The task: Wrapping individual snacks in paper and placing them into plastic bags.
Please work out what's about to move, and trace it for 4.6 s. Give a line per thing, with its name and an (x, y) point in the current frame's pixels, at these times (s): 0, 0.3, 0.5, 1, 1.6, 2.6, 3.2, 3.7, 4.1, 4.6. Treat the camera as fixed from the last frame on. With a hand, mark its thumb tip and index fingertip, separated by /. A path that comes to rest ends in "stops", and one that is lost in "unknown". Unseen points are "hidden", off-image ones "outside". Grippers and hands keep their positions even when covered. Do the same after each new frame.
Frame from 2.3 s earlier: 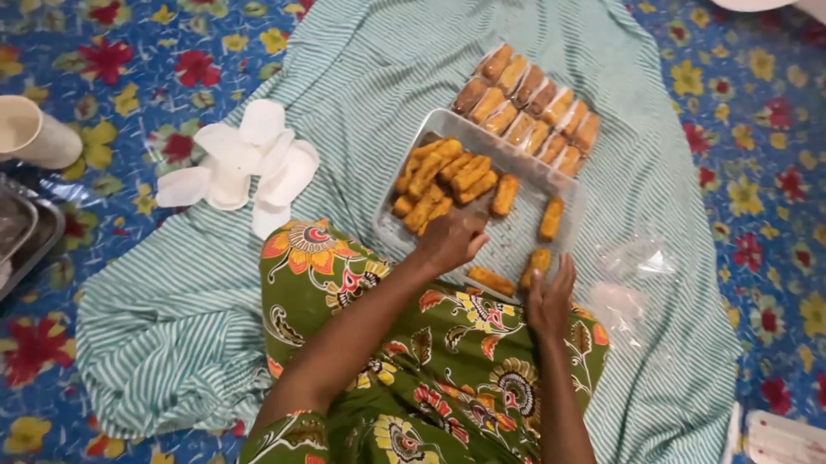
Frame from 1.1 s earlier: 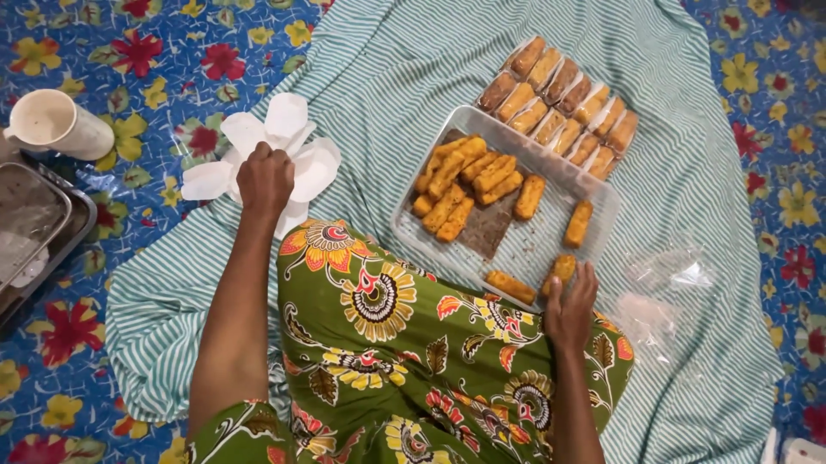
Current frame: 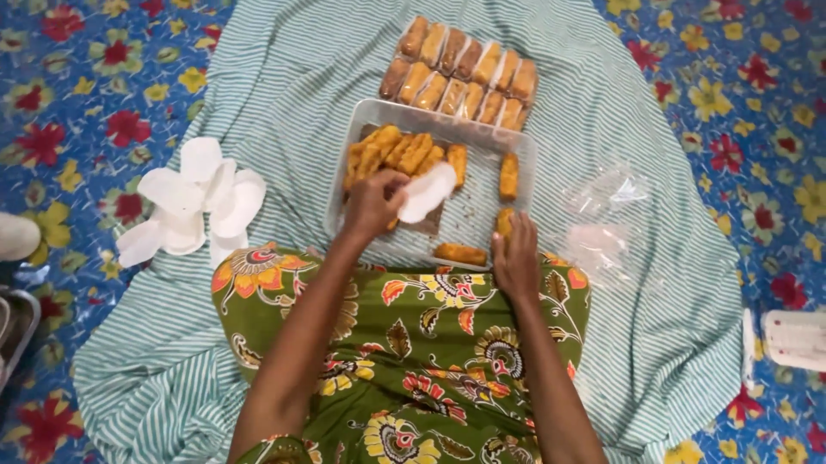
white oval paper liner: (427, 192) (444, 220) (450, 225) (448, 217) stops
left hand: (403, 197)/(406, 183) (425, 220)/(427, 215) (433, 223)/(435, 219) (434, 211)/(432, 203) (372, 197)/(368, 195) (436, 242)/(436, 240) (444, 251)/(445, 240) stops
right hand: (496, 236)/(511, 217) (496, 238)/(511, 219) (498, 237)/(512, 218) (500, 234)/(511, 216) (502, 236)/(512, 218) (488, 251)/(483, 231) (489, 260)/(487, 240) (479, 263)/(492, 253) (477, 256)/(482, 249) (474, 249)/(477, 240)

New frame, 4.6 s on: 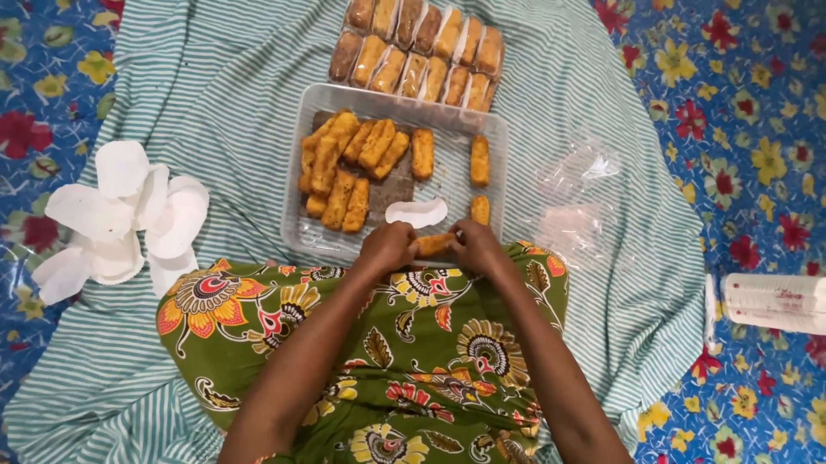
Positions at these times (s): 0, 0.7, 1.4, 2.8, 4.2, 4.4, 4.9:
white oval paper liner: (417, 213) (417, 213) (418, 234) (423, 232) stops
golden oblong snack: (434, 244) (419, 218) stops
left hand: (419, 247)/(414, 244) (401, 217)/(401, 219) (400, 235)/(397, 219) (406, 231)/(393, 218) (404, 239)/(395, 239) stops
right hand: (447, 247)/(448, 236) (441, 217)/(438, 202) (440, 225)/(437, 203) (444, 227)/(448, 205) (594, 271)/(607, 258) (581, 272)/(590, 253) (555, 266)/(553, 237)

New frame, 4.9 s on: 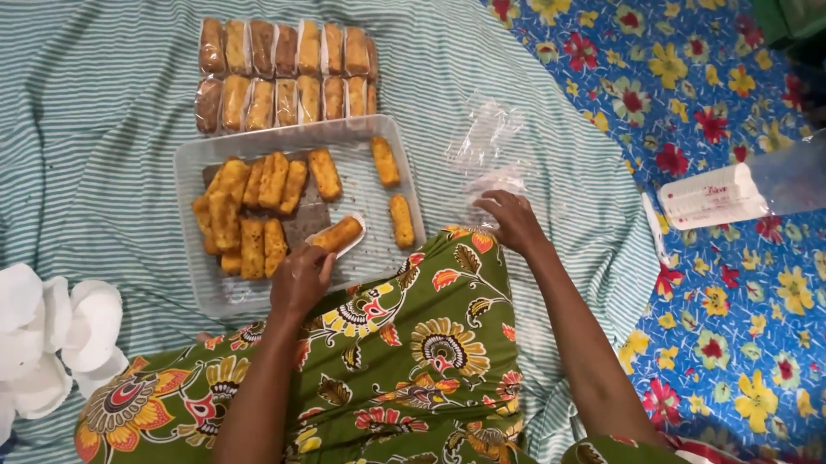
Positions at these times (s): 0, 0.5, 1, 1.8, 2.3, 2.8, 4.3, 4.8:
white oval paper liner: (346, 245) (343, 241) (344, 240) (346, 241) (338, 249) (328, 259) stops
small clear plastic bag: hidden (505, 195) (510, 200) (528, 210) (369, 243) (365, 233) (367, 284) (377, 287)
left hand: (332, 260)/(324, 261) (331, 258)/(323, 258) (330, 256)/(324, 257) (320, 239)/(323, 231) (332, 252)/(323, 224) (317, 231)/(314, 227) (362, 261)/(344, 247) (354, 262)/(345, 251)
right hand: (488, 231)/(476, 204) (501, 212)/(494, 202) (528, 210)/(534, 210) (584, 200)/(574, 197) (449, 210)/(446, 212) (412, 242)/(419, 218) (365, 262)/(364, 249) (373, 252)/(377, 242)

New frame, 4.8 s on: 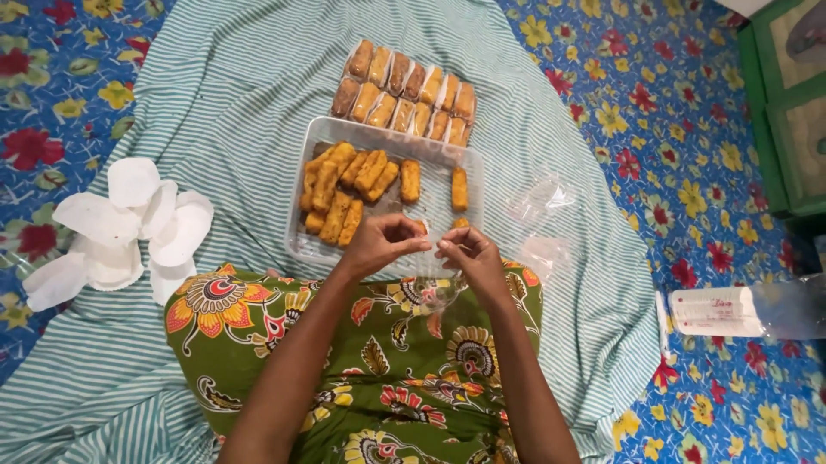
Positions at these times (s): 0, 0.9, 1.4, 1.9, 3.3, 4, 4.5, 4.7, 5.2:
small clear plastic bag: (438, 275) (433, 264) (428, 258) (424, 242) (427, 255) (475, 219) (465, 217) (463, 215) (449, 219)
left hand: (427, 247)/(422, 236) (418, 234)/(416, 231) (412, 225)/(410, 226) (410, 213)/(406, 215) (421, 235)/(415, 231) (429, 261)/(427, 234) (426, 242)/(424, 229) (429, 248)/(427, 229) (422, 239)/(419, 232)
right hand: (443, 245)/(446, 239) (444, 241)/(449, 240) (441, 240)/(446, 242) (450, 225)/(450, 230) (434, 264)/(434, 264) (480, 234)/(477, 239) (463, 235)/(462, 239) (461, 233)/(460, 237) (452, 232)/(452, 235)

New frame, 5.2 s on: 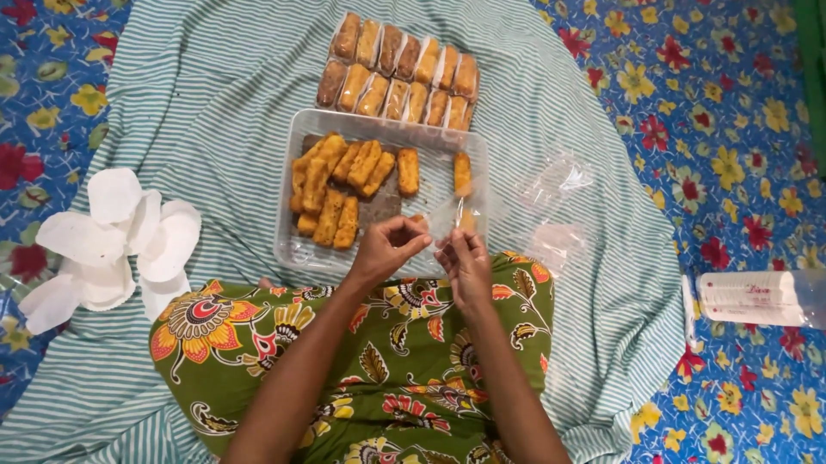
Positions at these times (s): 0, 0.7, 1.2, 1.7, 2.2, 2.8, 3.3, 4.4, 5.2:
white oval paper liner: (405, 248) (405, 248) (405, 248) (405, 248) (405, 248) (405, 248) (405, 248) (420, 249) (425, 239)
small clear plastic bag: (457, 218) (466, 236) (462, 235) (458, 239) (459, 241) (472, 245) (488, 245) (521, 262) (518, 255)
left hand: (427, 242)/(423, 233) (428, 258)/(427, 251) (424, 247)/(403, 245) (417, 243)/(400, 241) (424, 253)/(426, 243) (430, 263)/(435, 238) (442, 267)/(447, 248) (405, 258)/(397, 215) (401, 249)/(395, 231)
right hand: (461, 231)/(461, 234) (479, 240)/(471, 233) (479, 245)/(475, 237) (480, 247)/(475, 241) (478, 248)/(475, 242) (512, 237)/(495, 221) (504, 232)/(483, 217) (553, 254)/(527, 243) (547, 245)/(522, 236)

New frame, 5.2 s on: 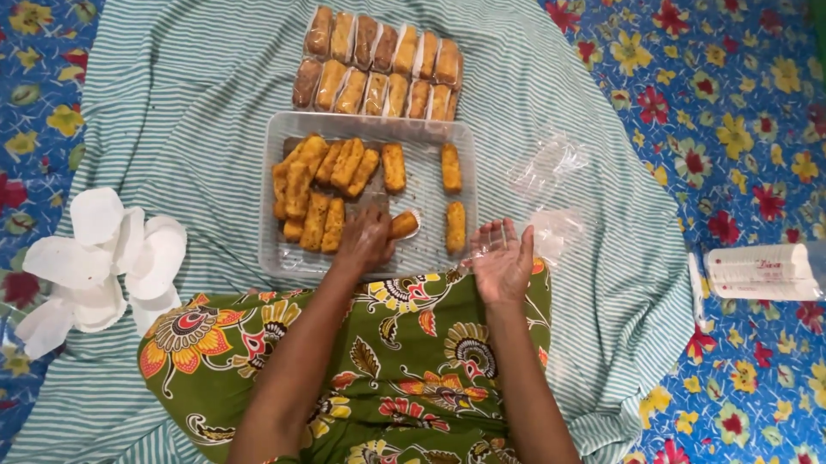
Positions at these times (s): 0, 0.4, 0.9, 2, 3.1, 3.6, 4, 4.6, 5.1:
white oval paper liner: (408, 232) (409, 231) (407, 230) (447, 264) (442, 236) (460, 233) (463, 229) (470, 225) (452, 229)
golden oblong snack: (401, 226) (402, 226) (401, 226) (433, 265) (433, 241) (450, 236) (454, 231) (461, 231) (455, 236)
small clear plastic bag: (506, 241) (507, 240) (517, 239) (509, 234) (478, 219) (480, 215) (483, 210) (485, 213) (480, 217)
left hand: (391, 242)/(383, 224) (387, 240)/(384, 226) (391, 243)/(387, 230) (422, 282)/(428, 252) (430, 258)/(424, 231) (425, 257)/(425, 246) (428, 254)/(423, 246) (421, 241)/(414, 233) (415, 245)/(410, 239)
right hand: (535, 229)/(509, 220) (535, 228)/(510, 221) (543, 225)/(515, 217) (534, 216)/(506, 202) (461, 218)/(461, 202) (463, 217)/(462, 196) (454, 222)/(454, 199) (439, 234)/(439, 216) (424, 249)/(424, 240)

